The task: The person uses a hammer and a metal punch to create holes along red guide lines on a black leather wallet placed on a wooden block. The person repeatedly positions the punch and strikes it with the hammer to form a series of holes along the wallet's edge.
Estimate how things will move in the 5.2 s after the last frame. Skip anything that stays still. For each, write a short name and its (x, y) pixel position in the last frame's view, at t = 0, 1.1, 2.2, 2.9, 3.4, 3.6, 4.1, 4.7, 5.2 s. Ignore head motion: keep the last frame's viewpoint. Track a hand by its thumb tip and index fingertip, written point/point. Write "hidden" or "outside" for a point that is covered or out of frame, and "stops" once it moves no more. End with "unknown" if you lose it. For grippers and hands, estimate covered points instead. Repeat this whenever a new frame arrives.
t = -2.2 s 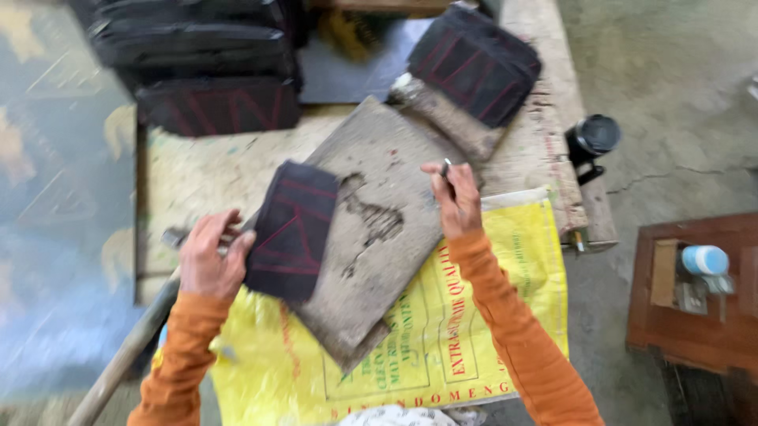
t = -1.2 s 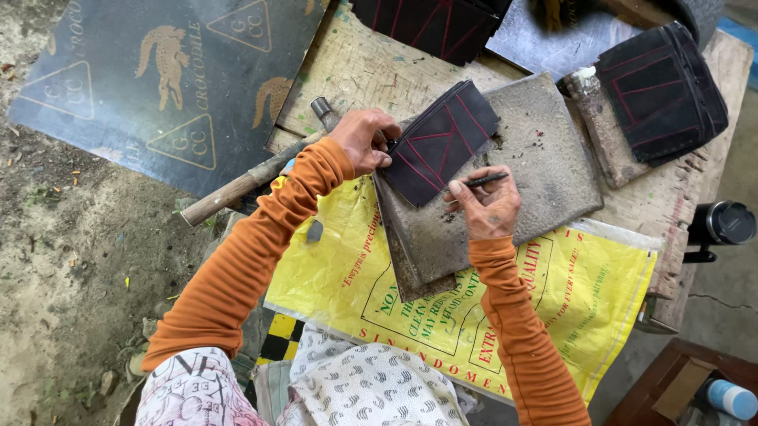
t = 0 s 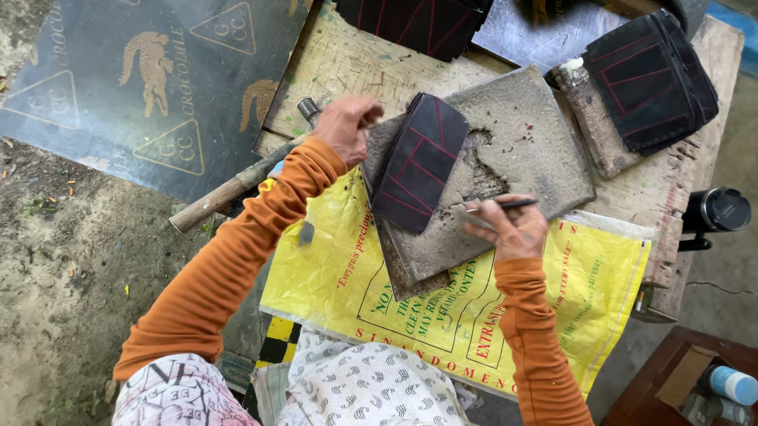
black leather wallet with red lines: (420, 162) (420, 162) (420, 162) (420, 162) (420, 162) (420, 162) (442, 142) (434, 146) (437, 147)
slim metal hole punch: (502, 205) (409, 170) (462, 234) (602, 209) (607, 172) (608, 146) (476, 186) (426, 177) (414, 171)
worn grey punching board with gouge: (483, 172) (483, 172) (479, 172) (467, 170) (483, 170) (490, 159) stops
left hand: (368, 135)/(381, 124) (306, 164)/(296, 140) (367, 163)/(362, 133) (366, 136)/(366, 103) (375, 176)/(366, 152) (380, 176)/(369, 151) (410, 159)/(400, 148) (401, 155)/(402, 141) (373, 138)/(371, 117)
right hand: (490, 204)/(498, 202) (401, 166)/(404, 167) (460, 227)/(463, 222) (609, 199)/(611, 204) (613, 164)/(610, 169) (617, 135)/(615, 142) (482, 182)/(481, 185) (424, 172)/(425, 171) (406, 166)/(408, 170)

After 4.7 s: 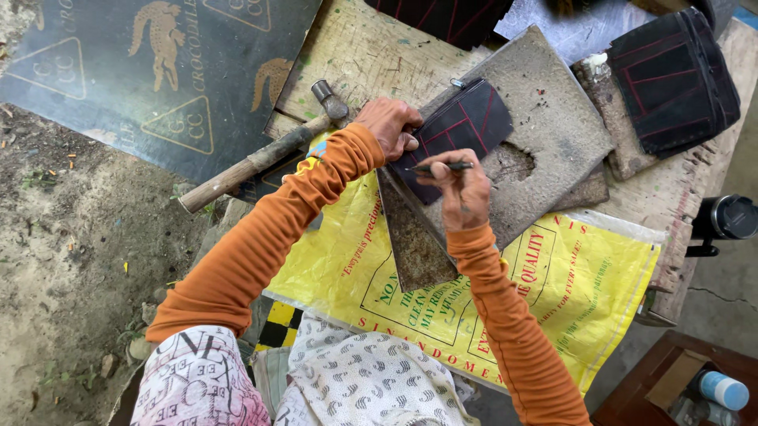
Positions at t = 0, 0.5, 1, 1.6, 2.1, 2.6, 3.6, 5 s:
ball-peen hammer with wooden handle: (263, 157) (263, 157) (257, 149) (357, 149) (415, 105) (364, 145) (372, 155) (368, 148)
slim metal hole punch: (441, 167) (428, 160) (426, 162) (418, 159) (419, 158) (420, 158) (422, 163) (430, 166)
left hand: (414, 143)/(416, 129) (387, 124)/(386, 103) (315, 133)/(296, 121) (383, 171)/(361, 149) (421, 147)/(385, 123) (380, 160)/(355, 146) (397, 173)/(368, 155) (385, 165)/(355, 151)
right hand: (439, 162)/(440, 161) (420, 155)/(422, 159) (419, 156)/(421, 160) (407, 155)/(414, 160) (411, 159)/(407, 150) (413, 157)/(418, 162) (415, 158)/(418, 164) (424, 163)/(426, 170)

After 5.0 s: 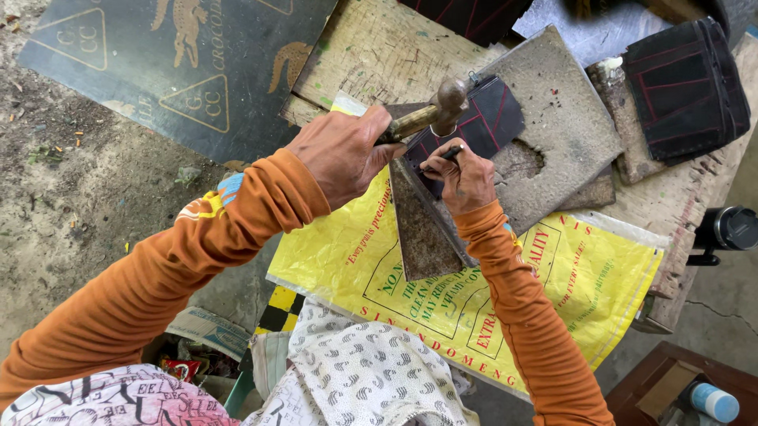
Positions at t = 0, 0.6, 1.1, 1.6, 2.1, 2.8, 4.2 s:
ball-peen hammer with wooden handle: (388, 130) (404, 154) (402, 141) (407, 141) (434, 140) (371, 144) (361, 157)
slim metal hole punch: (443, 157) (441, 166) (449, 163) (450, 164) (446, 166) (439, 138) (447, 163)
left hand: (402, 150)/(373, 135) (417, 172)/(393, 153) (409, 160)/(384, 141) (421, 160)/(395, 139) (447, 155)/(420, 145) (381, 160)/(357, 150) (367, 175)/(344, 163)
right hand: (437, 154)/(438, 161) (432, 157)/(432, 155) (445, 158)/(446, 166) (443, 159)/(444, 169) (441, 159)/(440, 163) (431, 138)/(433, 143) (442, 160)/(440, 162)

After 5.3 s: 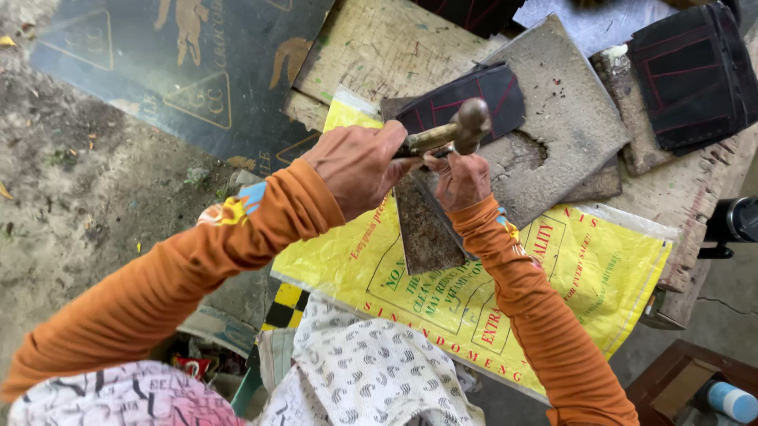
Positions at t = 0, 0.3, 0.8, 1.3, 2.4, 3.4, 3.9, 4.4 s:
ball-peen hammer with wooden handle: (405, 146) (435, 89) (369, 152) (364, 131) (369, 136) (392, 80) (377, 123) (396, 133)
slim metal hole punch: (436, 155) (439, 154) (445, 152) (442, 147) (437, 148) (435, 140) (445, 136) (462, 164)
left hand: (415, 160)/(395, 143) (450, 147)/(424, 109) (379, 163)/(355, 157) (375, 147)/(346, 141) (372, 152)/(348, 145) (420, 106)/(397, 88) (382, 143)/(356, 131) (389, 149)/(376, 137)
right hand: (430, 156)/(432, 154) (437, 161)/(438, 152) (438, 144)/(443, 152) (440, 142)/(437, 148) (432, 143)/(437, 150) (425, 136)/(430, 143) (436, 132)/(444, 139) (465, 156)/(463, 157)

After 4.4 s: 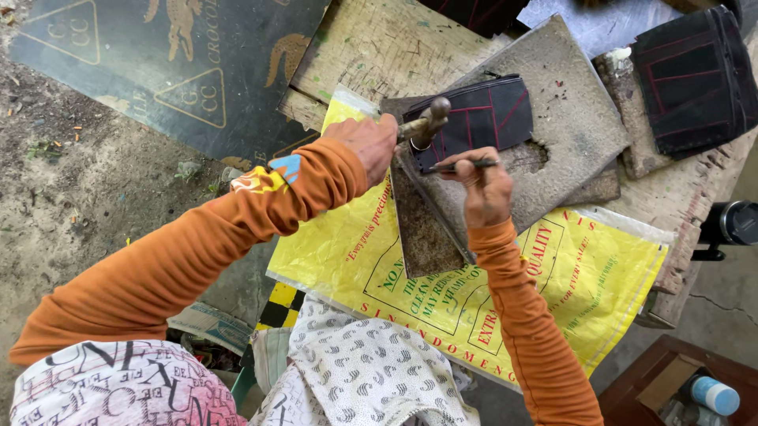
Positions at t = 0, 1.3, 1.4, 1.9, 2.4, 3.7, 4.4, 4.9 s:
ball-peen hammer with wooden handle: (394, 133) (433, 133) (429, 136) (416, 150) (399, 153) (385, 115) (407, 140) (397, 127)
slim metal hole punch: (462, 166) (448, 158) (447, 158) (441, 162) (437, 165) (453, 151) (438, 159) (454, 154)
left hand: (387, 149)/(374, 137) (448, 161)/(426, 135) (448, 162)/(429, 135) (433, 163)/(408, 147) (407, 168)/(383, 148) (400, 135)/(364, 122) (414, 155)/(391, 135) (405, 148)/(379, 131)
right hand: (465, 158)/(463, 159) (444, 157)/(445, 144) (443, 158)/(443, 151) (439, 162)/(439, 156) (445, 163)/(442, 158) (445, 147)/(446, 152) (442, 148)/(444, 144) (451, 147)/(453, 155)

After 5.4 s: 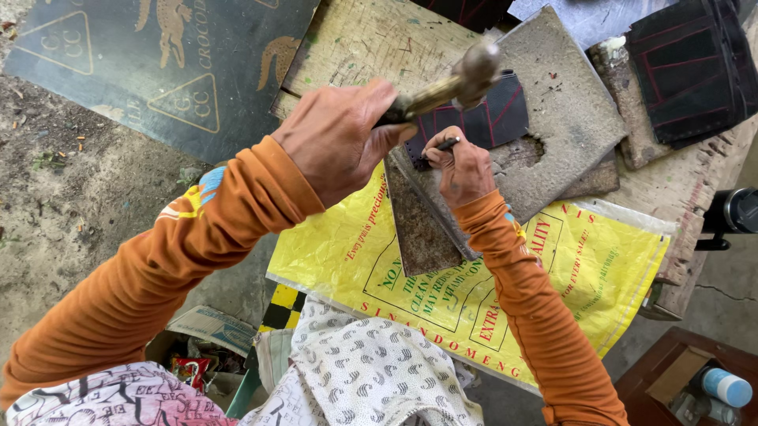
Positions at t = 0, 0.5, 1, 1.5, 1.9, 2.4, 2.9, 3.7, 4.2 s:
black leather wallet with red lines: (469, 118) (469, 118) (469, 118) (469, 118) (469, 118) (469, 118) (436, 132) (557, 97) (480, 112)
ball-peen hammer with wooden handle: (397, 110) (399, 140) (391, 129) (416, 137) (441, 114) (273, 137) (266, 149) stops
slim metal hole punch: (441, 147) (433, 157) (449, 148) (439, 150) (448, 144) (495, 127) (513, 197) (632, 84) (596, 122)
left hand: (421, 130)/(391, 111) (399, 161)/(373, 151) (398, 149)/(371, 133) (425, 151)/(402, 130) (461, 134)/(432, 108) (312, 128)/(299, 107) (385, 105)/(380, 77) (411, 129)/(410, 105) (410, 95)/(409, 92)
right hand: (434, 142)/(436, 149) (437, 149)/(439, 143) (442, 145)/(446, 151) (438, 149)/(436, 148) (444, 151)/(437, 134) (493, 115)/(489, 129) (520, 184)/(515, 190) (630, 71)/(626, 77) (597, 110)/(585, 117)

